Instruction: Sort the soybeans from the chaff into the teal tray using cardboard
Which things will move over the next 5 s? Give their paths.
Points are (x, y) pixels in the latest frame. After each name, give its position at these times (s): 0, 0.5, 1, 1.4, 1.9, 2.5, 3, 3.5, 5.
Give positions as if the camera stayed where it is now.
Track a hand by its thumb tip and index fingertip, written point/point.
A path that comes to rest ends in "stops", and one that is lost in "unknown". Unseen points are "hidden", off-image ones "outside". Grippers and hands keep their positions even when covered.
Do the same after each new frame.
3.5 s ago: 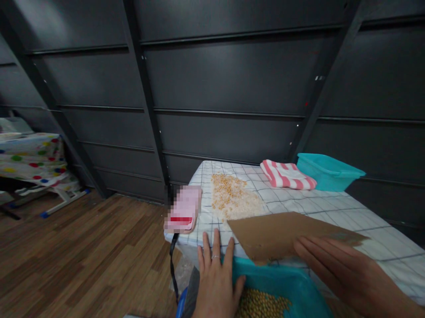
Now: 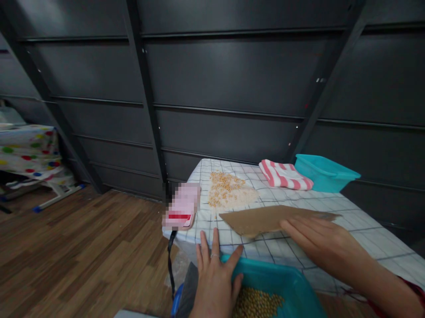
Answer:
brown cardboard piece: (276, 219) (279, 244) (271, 237) (258, 205) (234, 185) (245, 184) (255, 193) (272, 187) (290, 192)
left hand: (228, 275)/(240, 248) (228, 279)/(236, 257) (234, 277)/(235, 256) (234, 275)/(235, 246) (224, 262)/(212, 234) (223, 266)/(213, 236) (233, 263)/(219, 235) (241, 265)/(229, 235) (248, 261)/(233, 233)
right hand: (305, 231)/(282, 228) (315, 276)/(288, 264) (310, 264)/(277, 252) (284, 210)/(266, 208) (251, 185)/(239, 185) (267, 183)/(252, 186) (279, 185)/(263, 188) (289, 187)/(274, 188) (303, 191)/(289, 190)

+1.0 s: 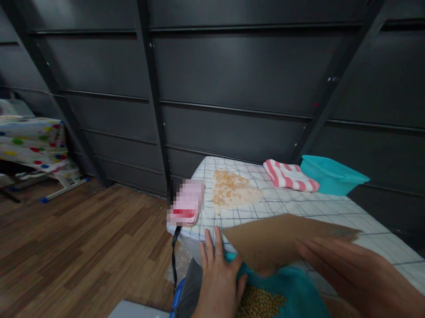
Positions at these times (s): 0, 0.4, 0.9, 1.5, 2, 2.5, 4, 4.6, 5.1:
brown cardboard piece: (284, 238) (271, 205) (247, 183) (258, 183) (268, 192) (286, 187) (304, 193) (312, 198) (316, 191)
left hand: (243, 276)/(243, 255) (242, 274)/(244, 245) (231, 260)/(220, 231) (230, 264)/(221, 234) (241, 262)/(227, 233) (250, 264)/(237, 234) (257, 261)/(242, 232) stops
right hand: (326, 268)/(292, 254) (301, 211)/(280, 208) (266, 184)/(252, 184) (282, 183)/(266, 185) (294, 185)/(277, 188) (303, 188)/(288, 188) (318, 192)/(304, 191) (328, 197)/(314, 192) (336, 189)/(321, 183)

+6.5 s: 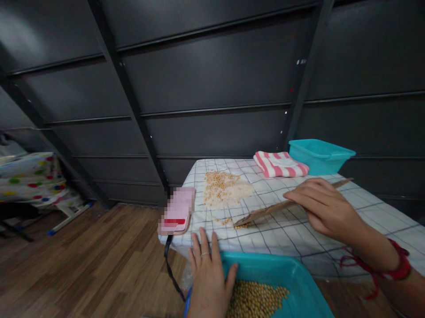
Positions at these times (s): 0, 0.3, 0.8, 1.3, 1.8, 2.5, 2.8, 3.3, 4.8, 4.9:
brown cardboard piece: (284, 205) (286, 210) (294, 230) (301, 227) (272, 205) (273, 213) (276, 216) (289, 220) (267, 220) (268, 220)
right hand: (307, 202)/(282, 199) (309, 208)/(282, 206) (319, 232)/(290, 229) (328, 225)/(301, 221) (285, 205)/(262, 201) (290, 214)/(264, 211) (299, 216)/(272, 213) (311, 219)/(283, 219) (287, 218)/(263, 218) (287, 216)/(263, 216)

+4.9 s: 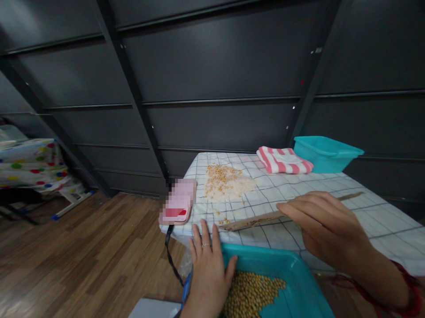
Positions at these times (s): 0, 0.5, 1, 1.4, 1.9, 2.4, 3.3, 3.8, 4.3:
brown cardboard piece: (282, 215) (280, 213) (280, 212) (283, 207) (286, 215) (285, 210) (287, 222) (284, 219) hidden
right hand: (304, 212)/(277, 211) (300, 211)/(274, 208) (301, 212)/(275, 210) (305, 212)/(277, 207) (308, 215)/(282, 216) (308, 215)/(283, 213) (316, 230)/(288, 232) (306, 223)/(280, 222) unknown

